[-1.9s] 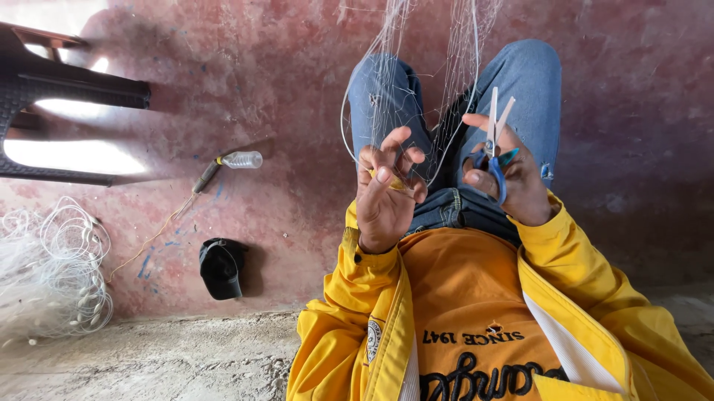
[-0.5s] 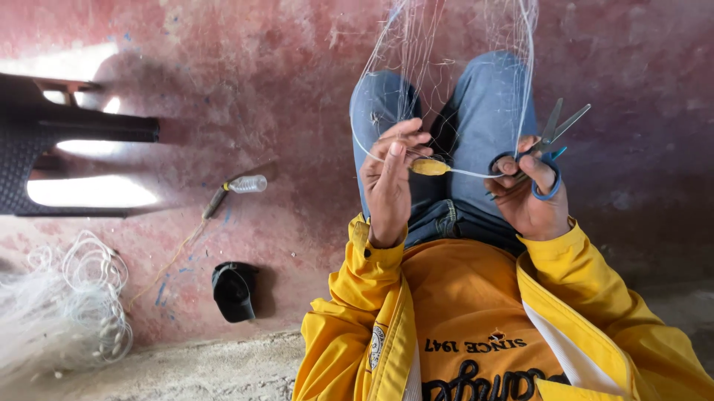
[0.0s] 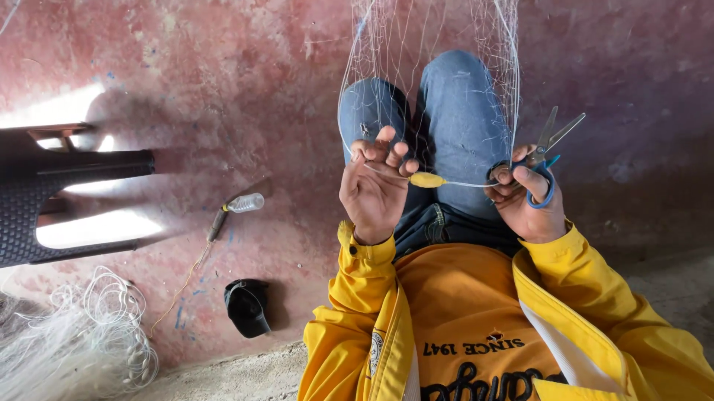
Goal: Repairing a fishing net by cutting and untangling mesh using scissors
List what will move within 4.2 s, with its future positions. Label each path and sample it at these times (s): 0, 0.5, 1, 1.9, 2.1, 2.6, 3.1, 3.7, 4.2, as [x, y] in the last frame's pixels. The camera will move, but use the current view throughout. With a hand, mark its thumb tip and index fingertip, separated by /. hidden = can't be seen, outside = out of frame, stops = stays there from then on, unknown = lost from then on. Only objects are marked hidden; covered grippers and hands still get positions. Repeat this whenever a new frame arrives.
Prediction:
blue-handled scissors: [537, 159] [537, 157] [531, 163] [503, 169] [499, 169] [490, 171] [484, 171] [502, 148] [462, 84]
fishing net with yellow float: [433, 95] [441, 94] [429, 89] [395, 81] [392, 84] [386, 78] [383, 82] [362, 66] [358, 66]
small teal tool: [552, 160] [552, 160] [545, 166] hidden hidden [507, 172] [505, 172] [512, 148] hidden
left hand: [359, 155]/[369, 159] [363, 154]/[371, 159] [373, 140]/[378, 125] [323, 189]/[337, 183] [320, 185]/[335, 178] [322, 176]/[333, 172] [326, 165]/[330, 164] [335, 149]/[334, 151] [338, 150]/[343, 155]
right hand: [516, 168]/[519, 156] [516, 167]/[520, 155] [510, 173]/[513, 161] [485, 181]/[485, 171] [482, 183]/[480, 174] [475, 187]/[469, 179] [472, 187]/[462, 178] [490, 164]/[478, 141] [403, 112]/[425, 39]

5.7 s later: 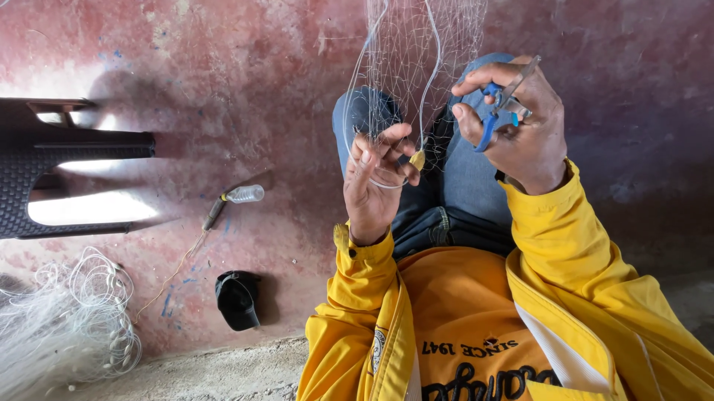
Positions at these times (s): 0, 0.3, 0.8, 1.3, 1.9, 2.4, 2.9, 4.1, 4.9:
blue-handled scissors: [501, 101] [507, 97] [506, 100] [469, 93] [492, 94] [492, 101] [486, 109] [493, 116] [507, 146]
fishing net with yellow float: [411, 84] [406, 87] [403, 86] [399, 89] [395, 93] [396, 95] [392, 100] [386, 101] [381, 101]
small teal tool: [515, 118] [520, 115] [517, 119] [487, 114] [509, 114] [509, 122] [501, 127] [510, 133] [521, 158]
left hand: [371, 152]/[373, 163] [372, 156]/[380, 162] [373, 166]/[373, 172] [387, 170]/[380, 176] [377, 166]/[374, 174] [370, 170]/[367, 175] [382, 174]/[378, 178] [353, 170]/[353, 170] [357, 168]/[356, 166]
right hand: [456, 102]/[471, 87] [456, 103]/[479, 71] [448, 122]/[461, 93] [419, 128]/[429, 99] [439, 129]/[456, 102] [438, 136]/[456, 111] [435, 146]/[450, 120] [443, 150]/[454, 125] [456, 174]/[470, 154]

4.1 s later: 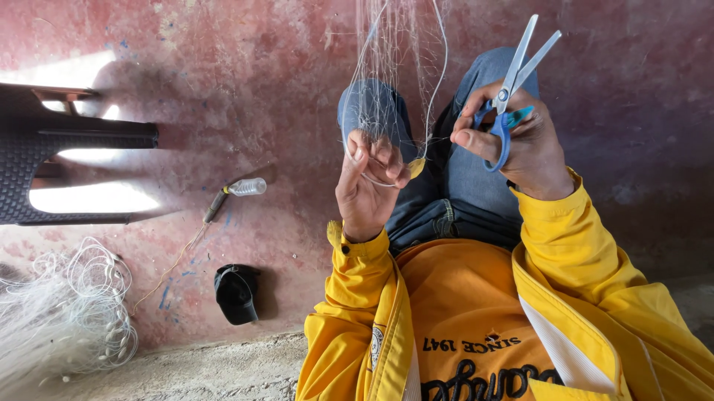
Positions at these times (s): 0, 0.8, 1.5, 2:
blue-handled scissors: [502, 99] [514, 133] [492, 156] [494, 178]
small teal tool: [519, 117] [529, 145] [508, 164] [513, 182]
left hand: [361, 153]/[361, 153] [365, 152]/[363, 150] [368, 148]/[373, 144] [383, 159]/[386, 165]
right hand: [452, 133]/[463, 109] [463, 161]/[477, 140] [449, 180]/[459, 161] [457, 199]/[467, 186]

